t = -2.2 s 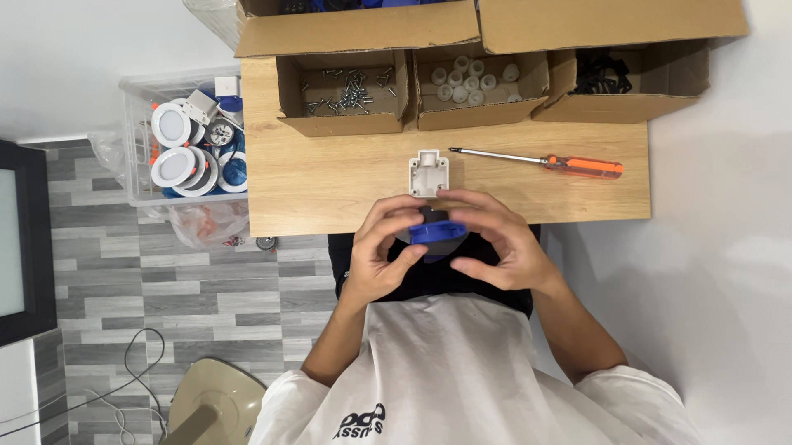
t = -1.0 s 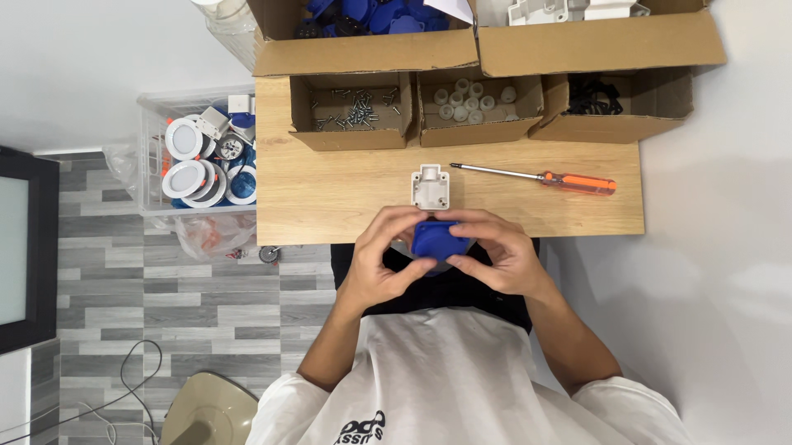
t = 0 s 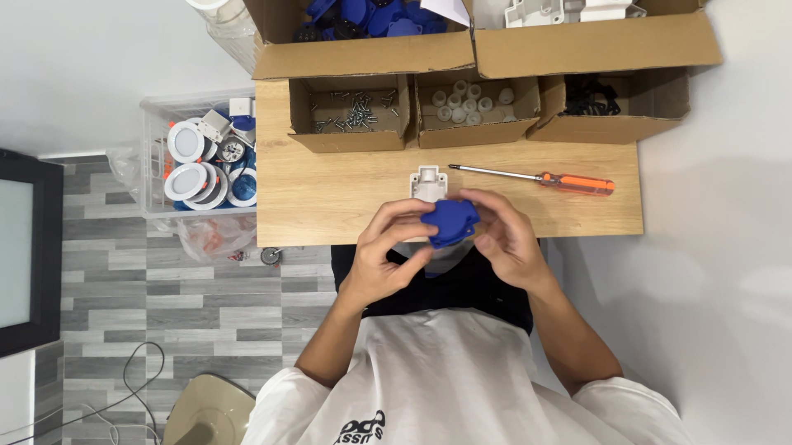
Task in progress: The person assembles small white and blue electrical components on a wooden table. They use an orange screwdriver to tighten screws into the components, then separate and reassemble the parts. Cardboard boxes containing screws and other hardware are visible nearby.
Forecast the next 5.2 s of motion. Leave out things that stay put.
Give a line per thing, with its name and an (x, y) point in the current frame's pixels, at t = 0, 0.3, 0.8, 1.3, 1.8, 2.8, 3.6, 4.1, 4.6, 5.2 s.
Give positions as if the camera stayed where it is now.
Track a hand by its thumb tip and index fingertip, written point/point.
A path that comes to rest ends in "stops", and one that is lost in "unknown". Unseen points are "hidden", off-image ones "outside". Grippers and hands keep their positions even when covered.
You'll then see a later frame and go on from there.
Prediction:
blue socket cover: (450, 222) (449, 217) outside (363, 13) stops
white plastic housing: (428, 187) (428, 187) (428, 187) (428, 187) (428, 187) (444, 192) (447, 190) (454, 195) stops
left hand: (439, 247)/(438, 228) (450, 239)/(450, 207) (374, 12)/outside outside (443, 214)/(416, 158) (447, 220)/(428, 158) (443, 212)/(434, 161) (447, 226)/(436, 163) (447, 228)/(438, 179) (443, 221)/(437, 171)
right hand: (471, 236)/(463, 191) (452, 235)/(460, 199) (461, 216)/(469, 181) (464, 213)/(465, 186) (462, 206)/(462, 182) (458, 209)/(460, 166) (458, 218)/(468, 159) (468, 212)/(469, 162) (468, 208)/(467, 159) (451, 228)/(463, 176)

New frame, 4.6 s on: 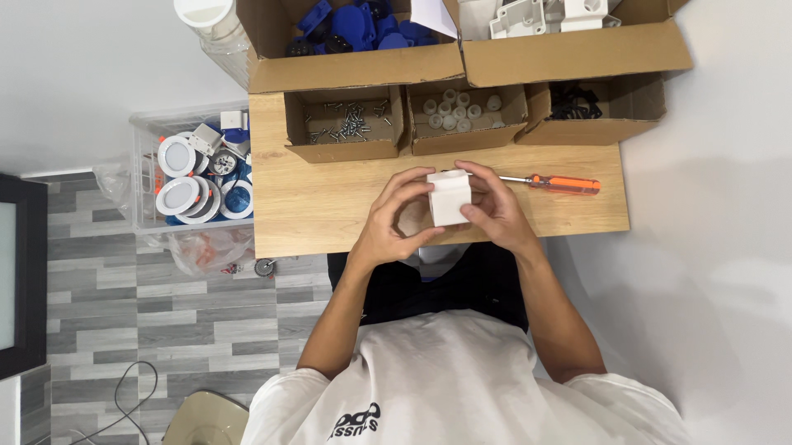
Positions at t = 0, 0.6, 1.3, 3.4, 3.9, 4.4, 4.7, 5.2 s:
white and blue socket assembly: hidden hidden hidden (369, 126) (369, 126) (369, 126) (364, 131) (310, 149)
left hand: (444, 230)/(434, 183) (440, 224)/(432, 175) (436, 223)/(443, 182) (439, 215)/(442, 195) (359, 70)/(349, 56) (414, 113)/(385, 85) (397, 132)/(378, 124) (341, 149)/(338, 119)
right hand: (464, 210)/(461, 163) (448, 230)/(457, 179) (455, 205)/(450, 173) unknown

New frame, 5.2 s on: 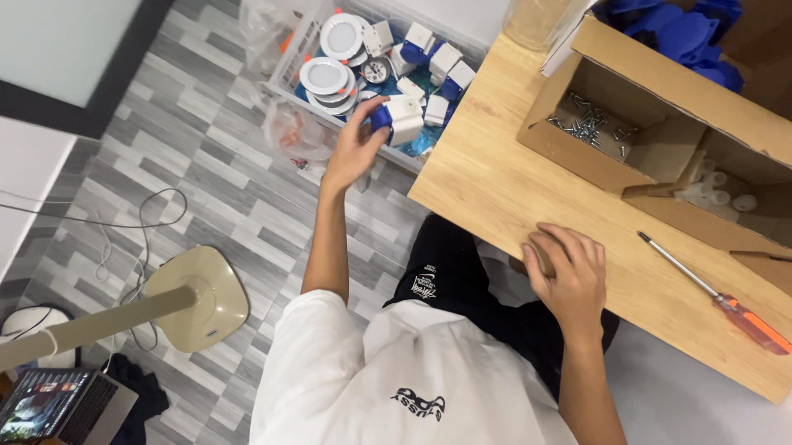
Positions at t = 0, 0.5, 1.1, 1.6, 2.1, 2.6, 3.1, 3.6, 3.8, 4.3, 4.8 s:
white and blue socket assembly: (397, 119) (453, 285) (441, 293) (441, 274) (450, 273) (454, 272) (467, 265) (480, 274) (487, 273) (499, 285) (507, 278)
small white threaded cap: (410, 108) (466, 230) (449, 238) (451, 237) (452, 237) (452, 237) (454, 237) (457, 239) (463, 233) (492, 153) hidden
left hand: (384, 129)/(385, 96) (434, 245)/(444, 208) (459, 248)/(463, 229) (467, 247)/(453, 232) (456, 251)/(453, 236) (454, 250)/(453, 230) (457, 250)/(426, 251) (462, 246)/(456, 242) (467, 239)/(465, 231) (492, 170)/(489, 164) (463, 258)/(466, 257)
right hand: (524, 244)/(530, 237) (459, 267)/(478, 219) (443, 256)/(455, 222) (443, 255)/(456, 221) (445, 255)/(457, 220) (444, 255)/(457, 220) (445, 255)/(458, 219) (446, 256)/(459, 220) (448, 256)/(460, 221) (446, 261)/(459, 222) (521, 245)/(545, 218)

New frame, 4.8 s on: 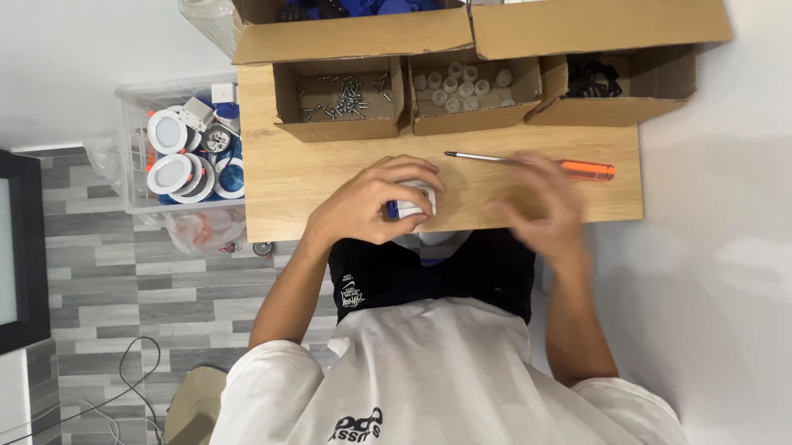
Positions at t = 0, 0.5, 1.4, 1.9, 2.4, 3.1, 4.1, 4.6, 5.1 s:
white and blue socket assembly: (412, 201) (396, 180) (419, 183) stops
orange-handled screwdriver: (542, 164) (543, 170) (539, 209) stops
left hand: (427, 216)/(429, 215) (395, 212)/(407, 160) (437, 201)/(416, 167) (438, 202)/(417, 168) (438, 204)/(418, 170) (437, 204)/(417, 170) (430, 209)/(417, 169) stops
right hand: (491, 200)/(510, 167) (558, 184)/(573, 172) (575, 214)/(587, 204) (578, 206)/(571, 207) (571, 221)/(574, 210) (569, 216)/(573, 207) (575, 201)/(566, 203) (571, 207)/(567, 200) (566, 222)/(576, 199)

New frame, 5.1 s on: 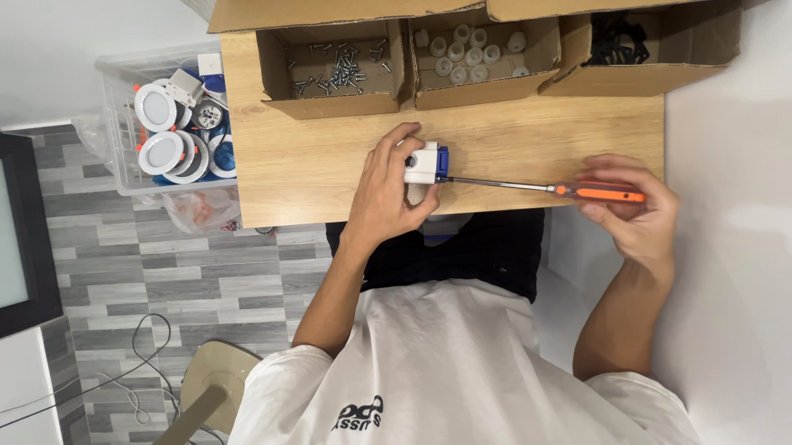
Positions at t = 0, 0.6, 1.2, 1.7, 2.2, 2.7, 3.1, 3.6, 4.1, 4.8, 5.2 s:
orange-handled screwdriver: (554, 189) (557, 190) (556, 192) (556, 192) (555, 195) (558, 191) (562, 192) (579, 194) (596, 200) (568, 184) (559, 184)
left hand: (434, 188)/(422, 146) (435, 188)/(422, 146) (434, 190)/(422, 146) (438, 187)/(421, 147) (435, 186)/(420, 138) (439, 183)/(420, 141) (441, 182)/(431, 148) (404, 141)/(417, 142) (428, 160)/(415, 133) (444, 184)/(434, 158) (449, 189)/(440, 159)
right hand: (585, 202)/(597, 176) (589, 210)/(606, 187) (584, 211)/(604, 191) (588, 208)/(605, 194) (589, 203)/(600, 191) (586, 212)/(606, 207) (591, 214)/(612, 209) (612, 217)/(637, 213) (655, 207)/(655, 193) (626, 194)/(632, 184) (612, 194)/(619, 183)

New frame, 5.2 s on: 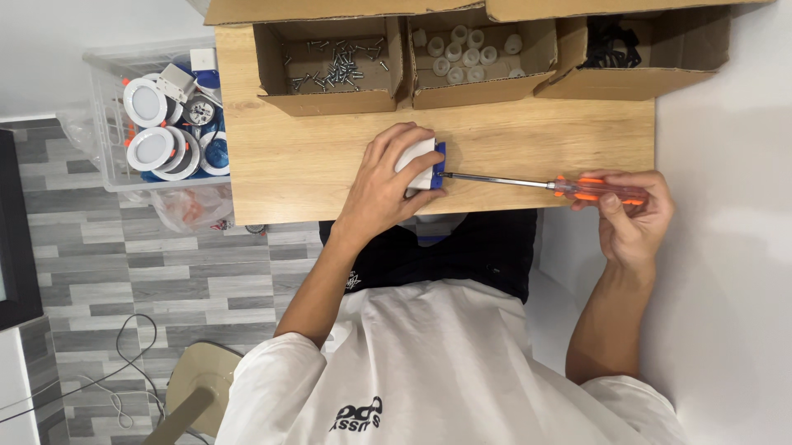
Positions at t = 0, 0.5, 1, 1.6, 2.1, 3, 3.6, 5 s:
left hand: (447, 188)/(439, 157) (447, 191)/(439, 158) (446, 191)/(440, 158) (446, 191)/(440, 158) (445, 190)/(438, 158) (446, 189)/(438, 156) (432, 178)/(438, 157) (430, 176)/(435, 157)
right hand: (607, 195)/(614, 185) (597, 184)/(584, 186) (575, 205)/(588, 193) (571, 203)/(586, 187) (584, 189)/(583, 186) (584, 202)/(585, 180) (583, 203)/(586, 180) (590, 186)/(584, 185)

